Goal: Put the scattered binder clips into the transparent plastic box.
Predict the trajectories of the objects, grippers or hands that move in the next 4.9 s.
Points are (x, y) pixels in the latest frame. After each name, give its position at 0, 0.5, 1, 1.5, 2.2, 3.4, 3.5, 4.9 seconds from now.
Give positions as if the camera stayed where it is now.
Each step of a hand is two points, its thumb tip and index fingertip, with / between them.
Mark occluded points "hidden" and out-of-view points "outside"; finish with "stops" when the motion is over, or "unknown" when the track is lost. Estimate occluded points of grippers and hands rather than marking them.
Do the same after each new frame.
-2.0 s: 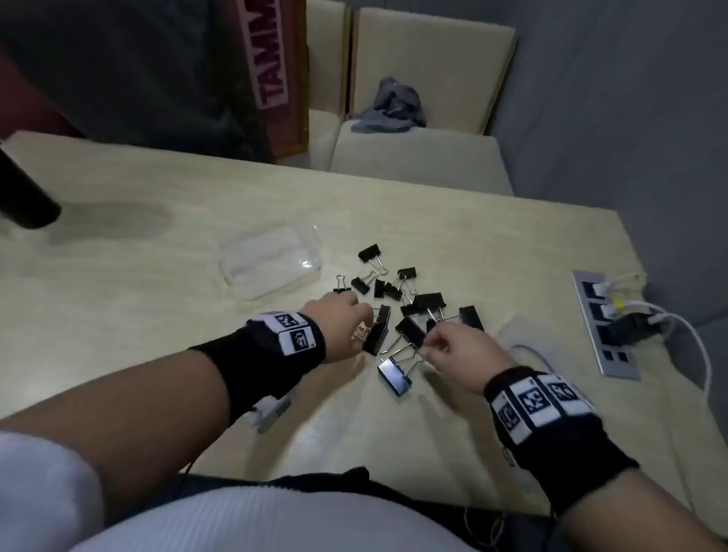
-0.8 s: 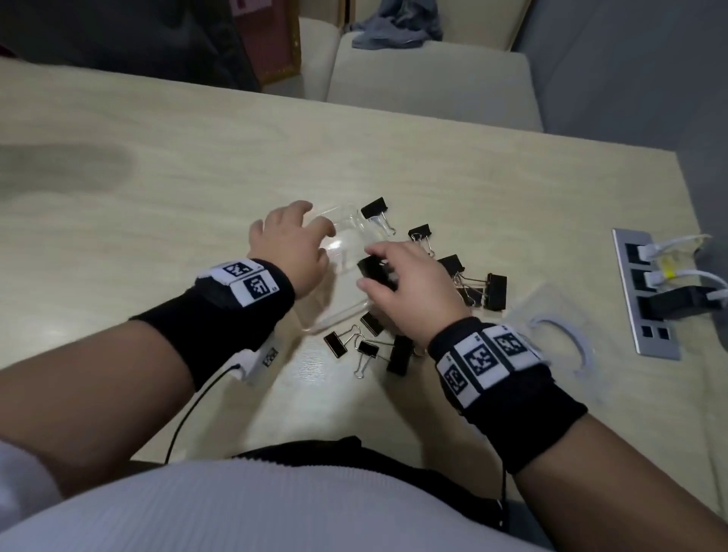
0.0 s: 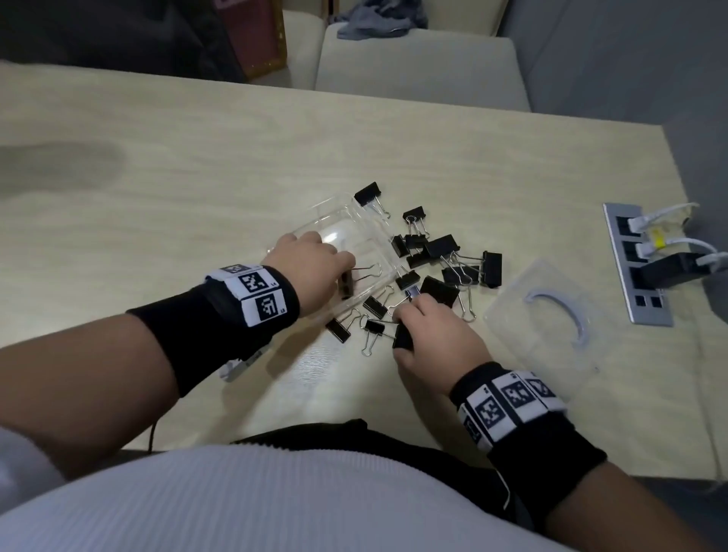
transparent plastic box: (339, 257) (324, 260) stops
large black binder clip: (346, 283) (320, 298) stops
large black binder clip: (403, 337) (432, 281) (367, 278) (361, 278) hidden (360, 281) stops
large black binder clip: (439, 291) (437, 290) (435, 289) (432, 288) (433, 305) (301, 290) (303, 288) hidden
large black binder clip: (441, 246) (441, 246) (441, 246) (441, 246) (441, 246) (421, 241) (408, 238) hidden
large black binder clip: (491, 269) (491, 269) (491, 269) (491, 269) (485, 285) hidden hidden hidden
large black binder clip: (460, 274) (460, 274) (460, 274) (460, 274) (460, 274) (460, 274) (460, 274) (443, 284)
left hand: (336, 277)/(346, 265) (311, 277)/(311, 279) (327, 266)/(320, 247) (349, 286)/(351, 275) (423, 312)/(429, 290) (302, 315)/(292, 268) (308, 305)/(297, 262) (388, 270)/(384, 266)
right hand: (395, 347)/(396, 318) (417, 294)/(420, 266) (365, 290)/(358, 262) (424, 326)/(420, 316) (478, 293)/(484, 273) (451, 216)/(451, 221) (437, 205)/(438, 211) (462, 285)/(469, 272)

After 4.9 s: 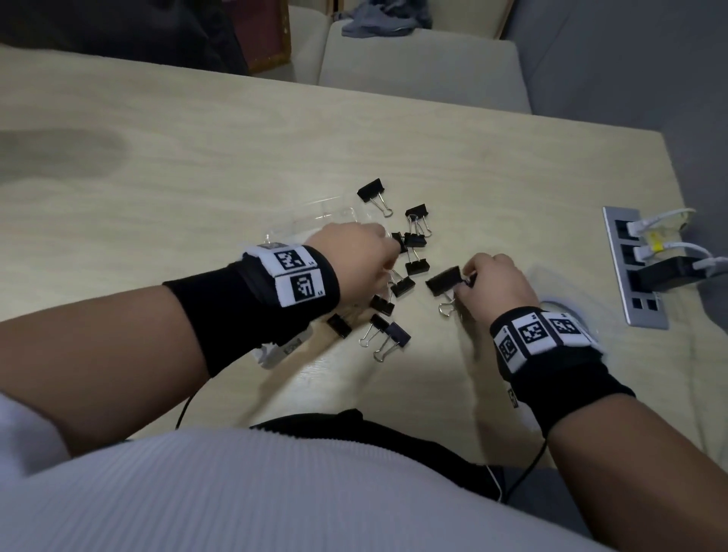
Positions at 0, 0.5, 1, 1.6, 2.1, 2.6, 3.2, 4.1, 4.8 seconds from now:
transparent plastic box: (324, 237) (324, 237) (324, 237) (333, 258) (344, 254) (340, 249) stops
large black binder clip: hidden hidden hidden (456, 284) (434, 245) (375, 266) (372, 268) (382, 256) (378, 247)
large black binder clip: (444, 281) (422, 271) (374, 258) (317, 278) hidden hidden hidden hidden hidden
small black binder clip: (403, 287) (403, 287) (403, 287) (403, 287) (403, 287) hidden hidden hidden (410, 300)
left hand: (391, 265)/(387, 262) (419, 281)/(413, 263) (382, 251)/(381, 237) (310, 271)/(285, 238) (319, 261)/(311, 230) (315, 282)/(300, 275) (328, 276)/(323, 252) (346, 277)/(354, 246) (356, 302)/(360, 259)
right hand: (463, 282)/(470, 270) (424, 301)/(442, 273) (388, 287)/(408, 228) (452, 291)/(470, 270) (442, 246)/(441, 221) (376, 252)/(366, 238) (370, 279)/(358, 249) (372, 261)/(375, 246) (408, 305)/(417, 283)

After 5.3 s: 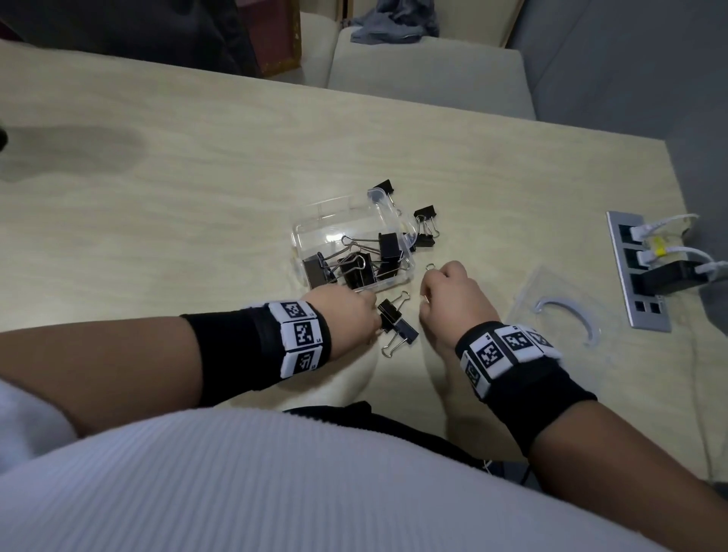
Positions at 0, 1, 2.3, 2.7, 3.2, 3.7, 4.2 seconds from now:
small black binder clip: (424, 213) hidden (414, 231) (367, 224) stops
small black binder clip: (341, 289) (327, 224) (318, 222) stops
small black binder clip: (389, 311) (389, 311) hidden hidden (347, 203) (350, 210) (350, 210)
small black binder clip: (405, 331) (405, 331) (405, 331) (405, 331) (391, 339) hidden hidden
small black binder clip: (405, 271) (377, 213) (368, 228) hidden hidden hidden hidden
left hand: (355, 325)/(365, 316) (320, 215)/(333, 202) (380, 328)/(389, 319) (380, 319)/(393, 316) (340, 206)/(356, 201) (381, 320)/(382, 309) (396, 312)/(405, 291)
right hand: (427, 301)/(425, 297) (377, 193)/(373, 186) (417, 238)/(420, 231) (407, 214)/(405, 208) (379, 352)/(404, 334) (428, 250)/(445, 238) (419, 191)/(426, 185)

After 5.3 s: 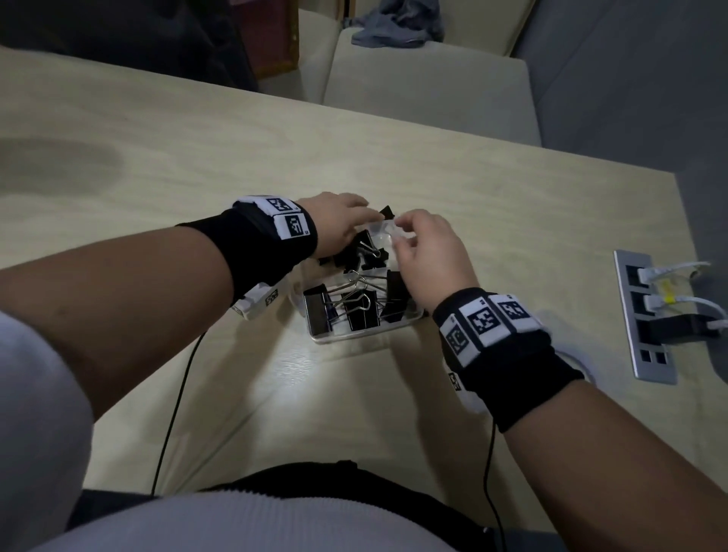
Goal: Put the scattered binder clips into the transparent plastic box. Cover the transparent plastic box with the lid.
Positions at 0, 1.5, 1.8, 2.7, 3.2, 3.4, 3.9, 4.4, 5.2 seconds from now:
transparent plastic box: (356, 285) (429, 340) stops
clear lid with handle: (571, 355) (571, 355) (571, 355) (559, 374) (584, 377) (597, 369) (574, 344) (465, 329) (439, 342)
small black binder clip: (387, 213) (347, 223) (331, 284) (386, 288) hidden hidden hidden hidden hidden
small black binder clip: (347, 255) (333, 314) (333, 314) hidden hidden hidden hidden hidden hidden
small black binder clip: hidden (427, 270) (367, 293) (367, 293) hidden hidden hidden hidden hidden
left hand: (351, 225)/(377, 211) (336, 239)/(337, 227) (333, 298)/(325, 277) (394, 322)/(392, 278) (444, 374)/(442, 305) (451, 378)/(455, 313) (475, 413)/(487, 347) (421, 312)/(405, 283) (384, 305)/(366, 309)
right hand: (398, 234)/(396, 219) (430, 281)/(427, 257) (380, 283)/(391, 254) (512, 374)/(575, 364) (538, 392)/(594, 379) (550, 374)/(602, 367) (523, 367)/(572, 351) (488, 351)/(523, 328) (492, 354)/(499, 335)

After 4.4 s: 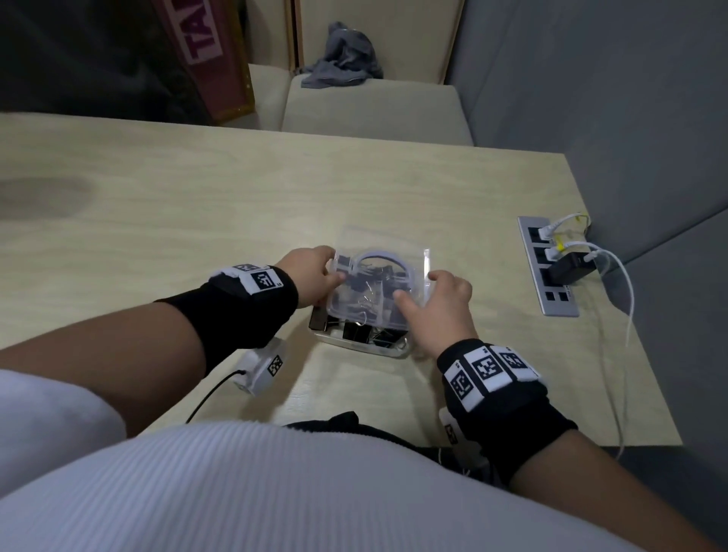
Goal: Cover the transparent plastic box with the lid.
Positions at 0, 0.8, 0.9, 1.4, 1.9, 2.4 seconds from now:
clear lid with handle: (379, 279) (361, 292) stops
left hand: (344, 272)/(333, 254) (314, 270)/(301, 277) (316, 270)/(300, 279) (321, 279)/(302, 287) (324, 292)/(310, 287) (324, 298)/(307, 300)
right hand: (395, 291)/(429, 275) (407, 299)/(416, 287) (408, 301)/(417, 287) (395, 300)/(412, 310) (411, 303)/(414, 301) (410, 305)/(411, 298)

